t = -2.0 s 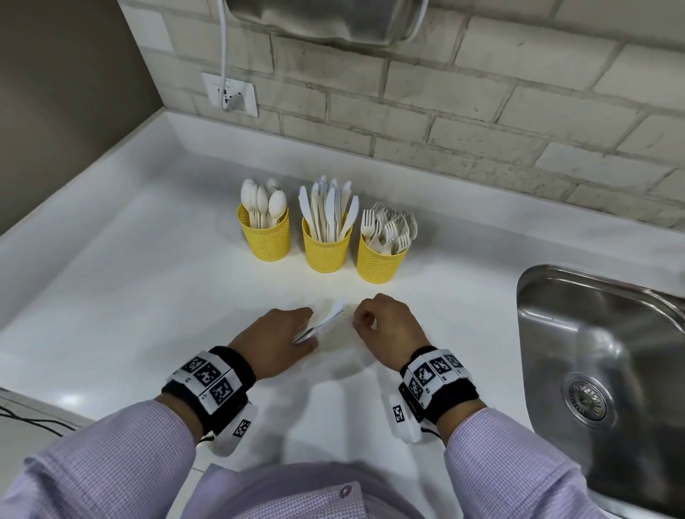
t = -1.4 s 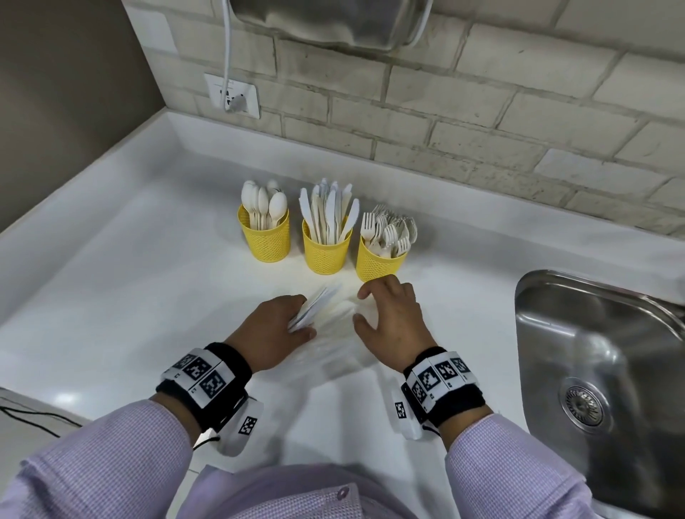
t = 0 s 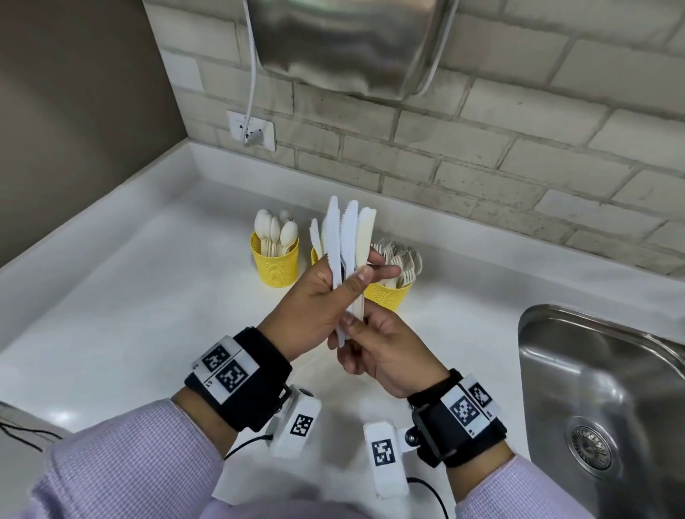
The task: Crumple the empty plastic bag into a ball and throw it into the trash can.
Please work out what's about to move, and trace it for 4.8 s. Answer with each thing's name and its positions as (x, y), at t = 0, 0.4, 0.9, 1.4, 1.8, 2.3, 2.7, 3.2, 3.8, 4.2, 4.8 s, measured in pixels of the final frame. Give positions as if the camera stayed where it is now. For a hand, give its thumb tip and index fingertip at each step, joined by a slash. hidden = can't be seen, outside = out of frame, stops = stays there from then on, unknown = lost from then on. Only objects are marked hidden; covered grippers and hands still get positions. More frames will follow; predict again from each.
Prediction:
clear plastic bag: (337, 387) (337, 387) (337, 387) (337, 387) (337, 387) (337, 387) (337, 387) (337, 387) (337, 387) (337, 379) (331, 325)
bunch of white plastic knives: (348, 262) (350, 267) (344, 263) (361, 279) (364, 209) (343, 243) stops
left hand: (366, 265)/(379, 258) (367, 287)/(372, 284) (355, 280)/(365, 289) (375, 296)/(387, 314) (319, 283)/(329, 263) (330, 273)/(330, 267) (287, 260)/(291, 251) (281, 256)/(289, 254) (302, 268)/(298, 259) (302, 376)/(296, 367) (322, 323)/(296, 324)
right hand: (343, 313)/(341, 324) (351, 316)/(331, 328) (347, 323)/(326, 331) (340, 250)/(347, 268) (354, 179)/(358, 202) (341, 203)/(352, 202) (384, 286)/(384, 277) (391, 285)/(388, 289) (387, 285)/(387, 277) (350, 331)/(351, 306) (370, 326)/(359, 306)

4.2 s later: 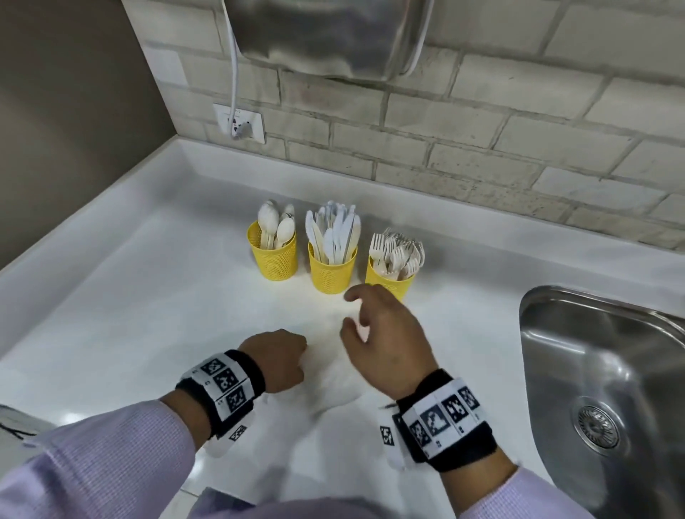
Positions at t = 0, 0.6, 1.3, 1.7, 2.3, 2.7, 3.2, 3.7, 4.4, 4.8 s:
clear plastic bag: (330, 369) (327, 306) (256, 280) (261, 294) (270, 297) (251, 293) (251, 295) (248, 276) (226, 276) (235, 271)
left hand: (301, 368)/(295, 360) (314, 314)/(288, 316) (263, 283)/(263, 295) (249, 285)/(242, 303) (241, 299)/(258, 316) (231, 255)/(260, 251) (257, 264)/(259, 265) (220, 298)/(229, 295) (242, 264)/(251, 270) (235, 286)/(247, 284)
right hand: (343, 321)/(344, 296) (365, 314)/(353, 296) (254, 304)/(263, 255) (281, 297)/(270, 278) (295, 300)/(283, 282) (243, 337)/(253, 343) (265, 328)/(257, 323) (279, 268)/(268, 252) (213, 285)/(237, 292) (251, 243)/(238, 261)

